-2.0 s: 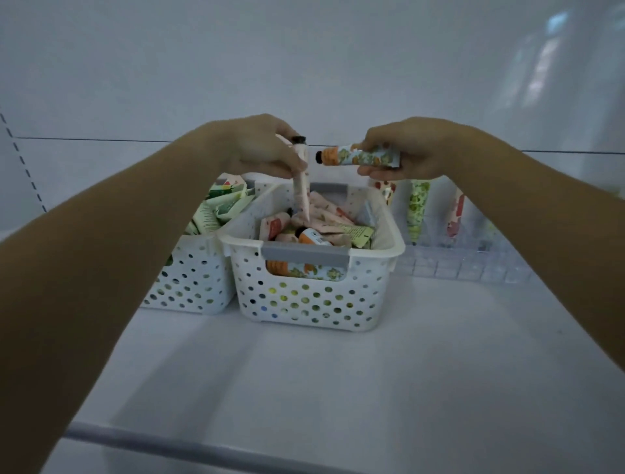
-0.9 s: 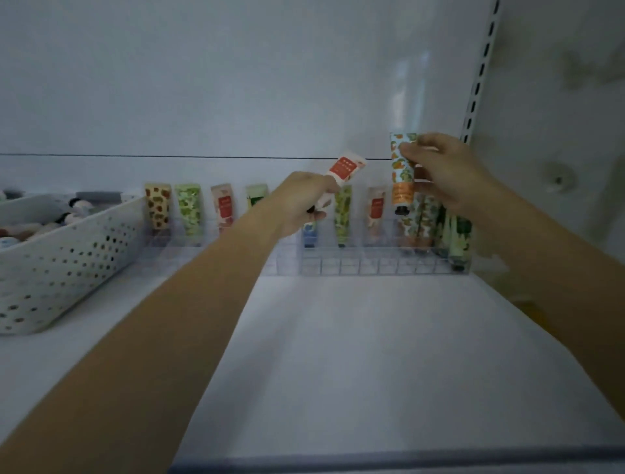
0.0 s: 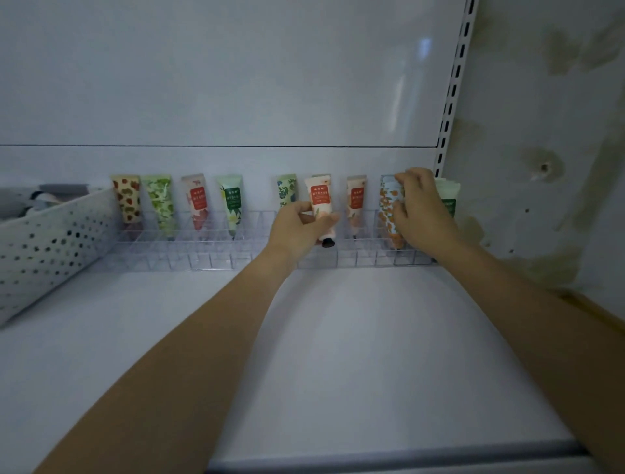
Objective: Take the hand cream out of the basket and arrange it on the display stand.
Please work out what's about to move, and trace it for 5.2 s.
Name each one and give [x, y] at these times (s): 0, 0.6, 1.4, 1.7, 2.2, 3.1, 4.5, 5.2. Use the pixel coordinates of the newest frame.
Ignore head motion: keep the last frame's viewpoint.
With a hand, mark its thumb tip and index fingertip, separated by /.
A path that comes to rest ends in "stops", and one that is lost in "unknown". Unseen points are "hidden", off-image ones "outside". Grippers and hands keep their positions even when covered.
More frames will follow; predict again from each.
peach hand cream tube with red label: [322, 207] [354, 182] [375, 189] [372, 204] hidden hidden hidden [372, 202]
peach hand cream tube with red label: hidden hidden hidden hidden hidden hidden [6, 154] [279, 166]
blue and orange patterned hand cream tube: hidden hidden hidden hidden hidden hidden [125, 170] [371, 174]
left hand: [335, 214]/[331, 211] [342, 236]/[331, 224] [338, 254]/[333, 229] [342, 252]/[332, 227] [199, 163]/[195, 149] [44, 204]/[73, 205] [46, 161]/[59, 158] [296, 163]/[294, 173]
right hand: [396, 200]/[399, 172] [359, 148]/[351, 141] [384, 156]/[372, 156] [364, 179]/[367, 178] [269, 187]/[263, 164] [45, 213]/[62, 194] [125, 136]/[116, 140] [368, 144]/[363, 134]

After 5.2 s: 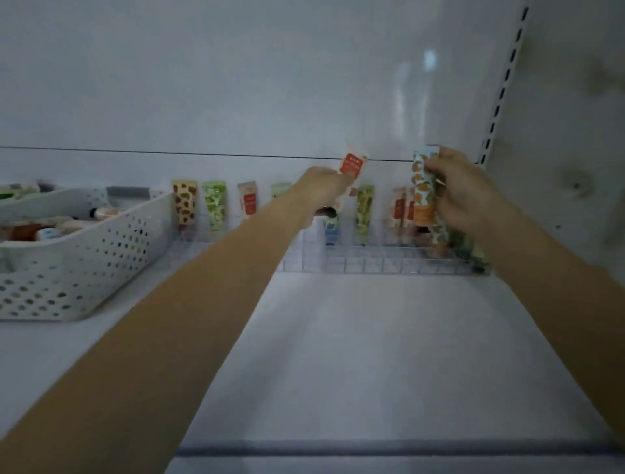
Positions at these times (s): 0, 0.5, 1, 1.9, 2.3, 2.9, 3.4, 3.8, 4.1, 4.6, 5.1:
peach hand cream tube with red label: [345, 178] [384, 220] [389, 225] [405, 209] [402, 219] stops
blue and orange patterned hand cream tube: [425, 188] [466, 210] [459, 226] stops
peach hand cream tube with red label: [116, 217] [116, 217] [116, 217] [116, 217] [116, 217] [116, 217] [102, 225] [124, 184] [154, 158] [300, 178] [430, 200]
peach hand cream tube with red label: [32, 229] [32, 229] [32, 229] [32, 229] [32, 229] [32, 229] [29, 236] [41, 216] [60, 162] [203, 161] [346, 222]
left hand: [353, 175]/[351, 184] [393, 217]/[390, 217] [396, 220]/[394, 217] [379, 258]/[374, 235] [371, 228]/[363, 209] [46, 159]/[62, 159] [51, 236]/[70, 218] [46, 212]/[67, 198] [67, 142]/[71, 130] [220, 122]/[213, 120] [346, 200]/[342, 189]
right hand: [421, 160]/[416, 150] [471, 185]/[468, 169] [472, 216]/[465, 188] [412, 180]/[403, 177] [388, 176]/[383, 159] [100, 185]/[102, 181] [93, 232]/[104, 222] [103, 168]/[102, 151] [145, 130]/[137, 125] [276, 145]/[276, 155] [434, 173]/[441, 166]

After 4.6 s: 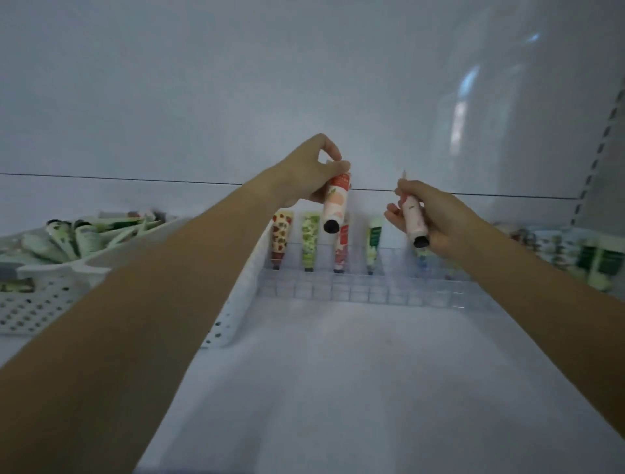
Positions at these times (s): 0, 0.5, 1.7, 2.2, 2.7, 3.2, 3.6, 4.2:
peach hand cream tube with red label: [413, 214] [551, 239] [523, 238] [537, 256] [539, 254] [539, 254] hidden hidden
peach hand cream tube with red label: [336, 199] [460, 258] [454, 276] [478, 250] [515, 249] [520, 260] [514, 259] [514, 259]
left hand: [347, 163]/[340, 161] [456, 235]/[451, 225] [454, 256]/[450, 244] [479, 226]/[481, 218] [515, 232]/[512, 226] [522, 239]/[520, 237] [353, 191]/[347, 182] [194, 228]/[210, 223]
right hand: [394, 183]/[395, 193] [552, 212]/[562, 206] [530, 213]/[524, 205] [533, 258]/[526, 239] [516, 300]/[526, 276] [521, 286]/[537, 265] [388, 258]/[389, 224] [225, 251]/[224, 239]

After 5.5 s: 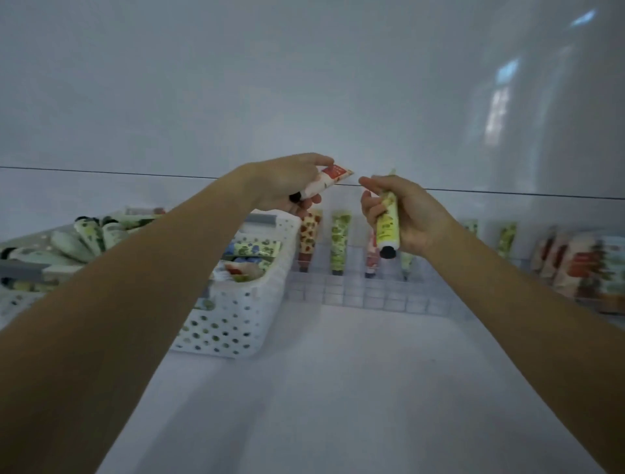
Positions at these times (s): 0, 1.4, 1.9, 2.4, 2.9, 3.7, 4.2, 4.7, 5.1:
peach hand cream tube with red label: [321, 183] [488, 245] [498, 253] [549, 240] outside [601, 269] [601, 269] hidden hidden
yellow-green hand cream tube: [388, 220] [564, 231] [527, 251] stops
blue and orange patterned hand cream tube: hidden hidden hidden hidden hidden hidden hidden [229, 270] [246, 263]
left hand: [310, 174]/[333, 166] [483, 244]/[474, 225] [497, 253]/[493, 233] [547, 246]/[547, 221] [613, 238]/outside [588, 231]/[592, 220] [332, 170]/[336, 151] [215, 268]/[225, 259] [209, 261]/[215, 240]
right hand: [366, 177]/[360, 184] [562, 216]/[569, 191] [533, 222]/[520, 224] [584, 291]/[568, 275] [579, 335]/[553, 298] [586, 329]/[558, 293] [390, 237]/[375, 206] [241, 259]/[241, 254] [248, 259]/[242, 260]

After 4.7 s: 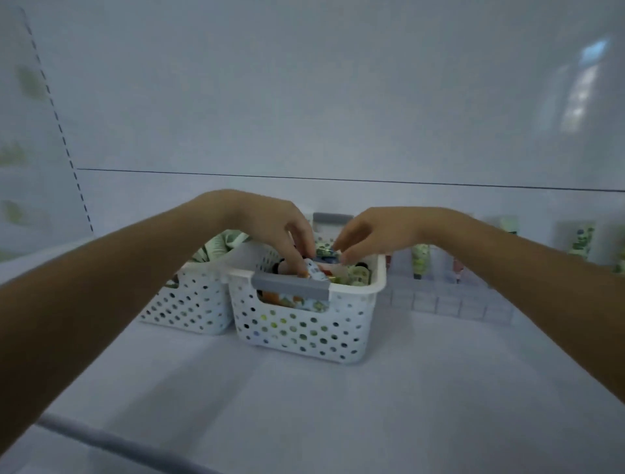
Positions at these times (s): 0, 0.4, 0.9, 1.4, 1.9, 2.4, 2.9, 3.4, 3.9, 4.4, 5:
blue and orange patterned hand cream tube: [314, 271] [317, 262] [272, 198] [270, 187] [266, 178] [317, 173] outside outside outside outside outside
peach hand cream tube with red label: hidden [289, 266] [312, 256] [295, 268] [286, 265] [384, 179] outside outside outside stops
left hand: [309, 269]/[316, 260] [300, 261]/[304, 241] [262, 189]/[261, 177] [272, 182]/[274, 182] [273, 186]/[275, 177] [316, 155]/[321, 170] [597, 213]/[622, 231] outside outside outside outside
right hand: [333, 261]/[328, 255] [333, 261]/[325, 261] [333, 235]/[325, 230] [316, 271]/[303, 256] [282, 269]/[291, 264] [398, 165]/[401, 171] outside outside outside outside outside

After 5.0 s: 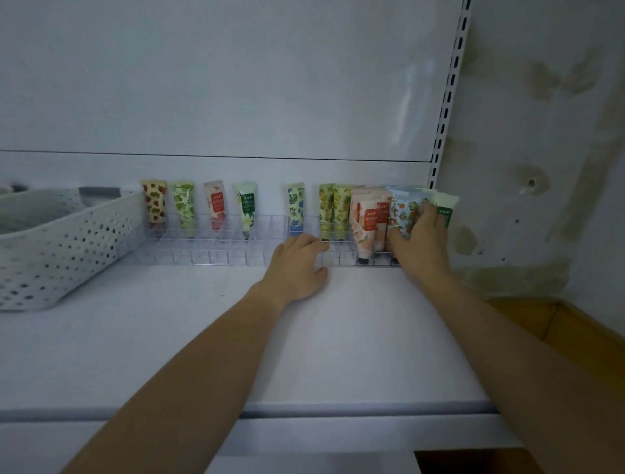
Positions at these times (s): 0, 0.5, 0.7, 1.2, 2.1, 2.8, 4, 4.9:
blue and orange patterned hand cream tube: [402, 219] [365, 223] stops
yellow-green hand cream tube: hidden hidden hidden [38, 235] [29, 154] [221, 146] [277, 194] [307, 192]
yellow-green hand cream tube: hidden hidden hidden hidden [41, 173] [270, 168] [321, 203] [325, 215]
left hand: [324, 263]/[328, 238] [192, 169]/[199, 157] [48, 158]/[62, 152] [41, 209]/[63, 198] [42, 135]/[48, 139] [233, 130]/[238, 139] [272, 183]/[283, 180] [299, 203]/[308, 206]
right hand: [391, 228]/[423, 202] [225, 152]/[232, 123] [102, 156]/[112, 148] [61, 221]/[76, 218] [56, 148]/[66, 157] [285, 138]/[260, 141] [322, 180]/[319, 175] [310, 174]/[307, 171]

